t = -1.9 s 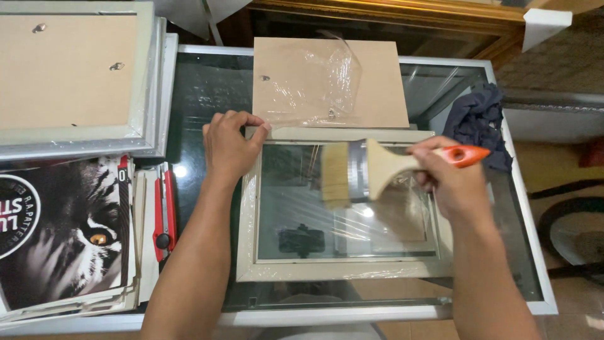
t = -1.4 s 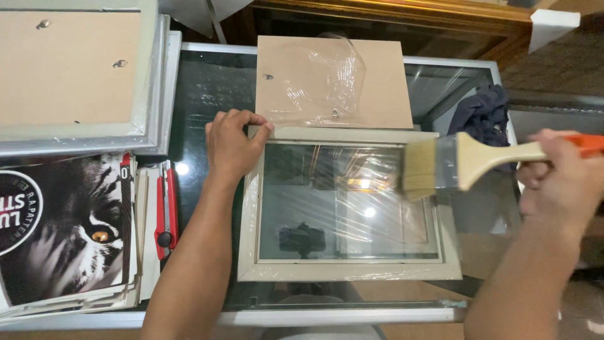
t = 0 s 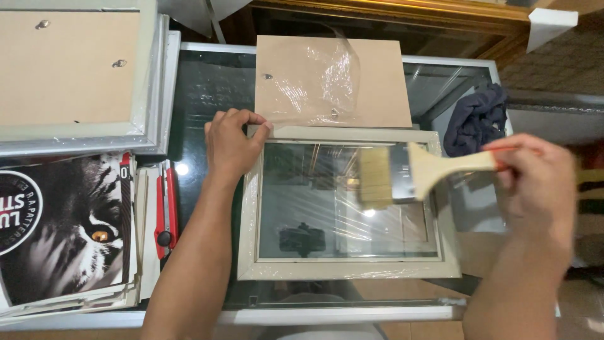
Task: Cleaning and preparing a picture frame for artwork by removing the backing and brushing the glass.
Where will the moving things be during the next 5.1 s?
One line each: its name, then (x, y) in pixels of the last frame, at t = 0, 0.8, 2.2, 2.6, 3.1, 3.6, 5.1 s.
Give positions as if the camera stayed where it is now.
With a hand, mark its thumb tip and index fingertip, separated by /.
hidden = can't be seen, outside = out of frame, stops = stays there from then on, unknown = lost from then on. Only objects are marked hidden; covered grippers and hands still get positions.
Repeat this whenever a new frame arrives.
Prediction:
wide paintbrush with orange-tipped handle: (432, 169) (479, 179) (409, 194) (384, 177) (482, 204) (366, 204) (372, 181)
left hand: (267, 127)/(262, 127) (267, 127)/(262, 128) (273, 141)/(269, 127) (279, 141)/(268, 127) stops
right hand: (503, 154)/(492, 148) (553, 163)/(536, 161) (477, 177)/(463, 175) (445, 169)/(436, 166) (548, 191)/(533, 187) (424, 191)/(412, 185) (429, 174)/(418, 169)

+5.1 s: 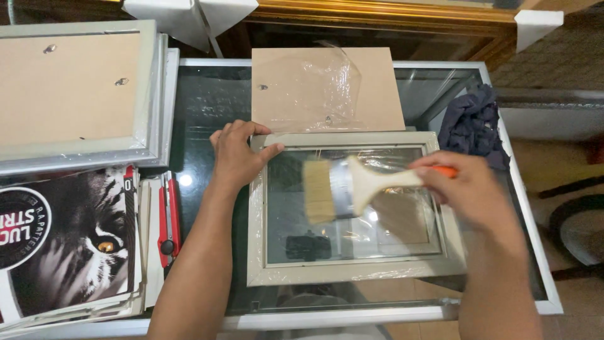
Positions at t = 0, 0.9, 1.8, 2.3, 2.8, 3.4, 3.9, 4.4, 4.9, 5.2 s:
wide paintbrush with orange-tipped handle: (370, 183) (465, 173) (440, 192) (471, 203) (332, 205) (351, 186) (467, 177) (349, 168) (338, 177) (479, 171)
left hand: (280, 149)/(267, 136) (280, 148)/(268, 134) (280, 147)/(268, 134) (279, 147)/(267, 134) (278, 147)/(267, 134) (279, 148)/(267, 134) (279, 148)/(267, 134) (275, 140)/(267, 135) (270, 134)/(267, 136) (267, 135)/(265, 133)
right hand: (425, 174)/(415, 169) (530, 162)/(517, 163) (500, 179)/(488, 177) (533, 195)/(516, 193) (384, 190)/(374, 187) (404, 176)/(393, 171) (531, 164)/(517, 162) (395, 169)/(397, 147) (385, 194)/(376, 173) (545, 163)/(535, 157)

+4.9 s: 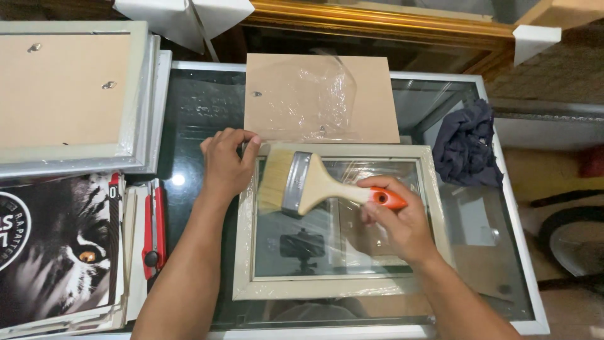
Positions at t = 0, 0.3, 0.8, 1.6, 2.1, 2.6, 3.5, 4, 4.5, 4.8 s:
wide paintbrush with orange-tipped handle: (327, 187) (468, 183) (433, 224) (317, 214) (406, 187) (439, 198) (381, 195) (288, 180) (309, 240) (322, 227)
left hand: (259, 140)/(257, 143) (256, 142)/(254, 139) (255, 147)/(253, 145) (257, 147)/(251, 143) (256, 146)/(251, 144) (255, 145)/(252, 145) (253, 149)/(249, 147) (256, 150)/(250, 148) (251, 152)/(246, 142) (263, 158)/(253, 147)
right hand: (373, 205)/(366, 183) (533, 177)/(524, 171) (477, 200)/(462, 196) (364, 212)/(353, 204) (459, 180)/(448, 176) (492, 183)/(481, 182) (407, 170)/(407, 161) (286, 191)/(275, 175) (305, 254)/(289, 236) (320, 243)/(306, 221)

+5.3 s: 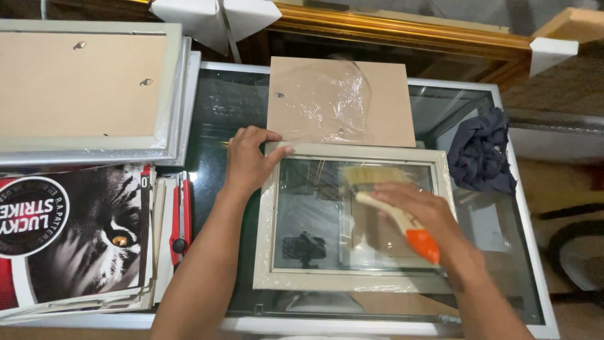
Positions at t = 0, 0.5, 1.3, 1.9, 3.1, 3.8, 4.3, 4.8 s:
wide paintbrush with orange-tipped handle: (392, 205) (447, 185) (355, 214) (232, 274) (220, 175) (401, 195) (227, 228) (367, 254)
left hand: (289, 153)/(280, 143) (290, 151)/(279, 142) (370, 212)/(378, 189) (229, 271)/(237, 266) (230, 175)/(232, 160) (405, 197)/(406, 183) (235, 227)/(236, 218) (372, 261)/(373, 251)
right hand: (382, 217)/(375, 203) (440, 206)/(429, 187) (376, 224)/(371, 184) (410, 187)/(416, 163) (440, 172)/(435, 154) (458, 173)/(440, 153) (443, 173)/(437, 155) (448, 173)/(437, 157)

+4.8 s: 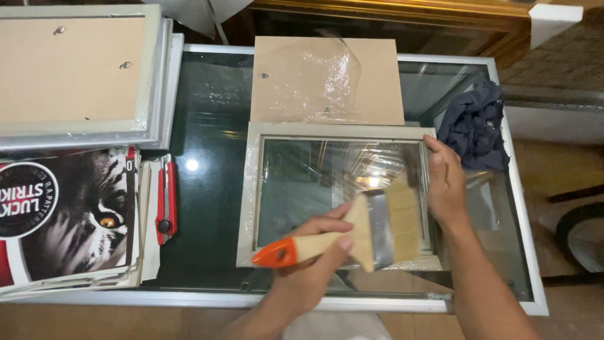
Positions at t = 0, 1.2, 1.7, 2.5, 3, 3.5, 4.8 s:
wide paintbrush with orange-tipped handle: (343, 238) (347, 194) (325, 200) (372, 167) (295, 214) (249, 197) (354, 151)
left hand: (347, 245)/(349, 235) (354, 191)/(355, 180) (333, 202)/(336, 191) (374, 170)/(380, 162) (299, 221)/(304, 212) (255, 200)/(257, 193) (362, 148)/(364, 134)
right hand: (435, 156)/(426, 140) (477, 149)/(439, 129) (451, 153)/(434, 135) (470, 155)/(440, 133) (456, 155)/(437, 138) (452, 155)/(435, 136) (466, 155)/(441, 129)

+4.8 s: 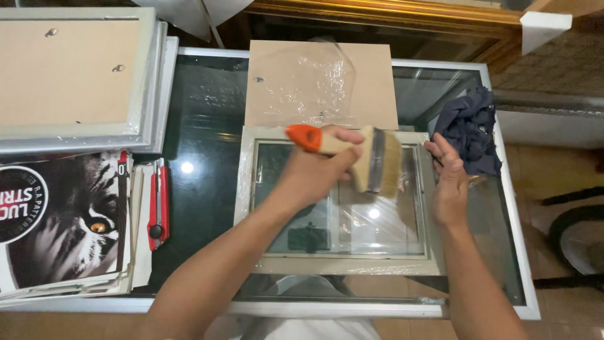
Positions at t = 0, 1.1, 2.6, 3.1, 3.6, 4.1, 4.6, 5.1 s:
wide paintbrush with orange-tipped handle: (351, 154) (217, 227) (326, 227) (358, 181) (403, 263) (403, 281) (424, 208) (386, 211)
left hand: (359, 151)/(361, 137) (223, 233)/(221, 224) (322, 248)/(343, 232) (356, 190)/(374, 184) (400, 255)/(407, 255) (408, 294)/(422, 290) (432, 211)/(440, 212) (394, 223)/(396, 212)
right hand: (460, 158)/(436, 133) (442, 160)/(435, 140) (441, 161)/(433, 142) (442, 162)/(436, 143) (442, 162)/(434, 143) (443, 160)/(434, 139) (491, 163)/(453, 129) (480, 164)/(445, 135)

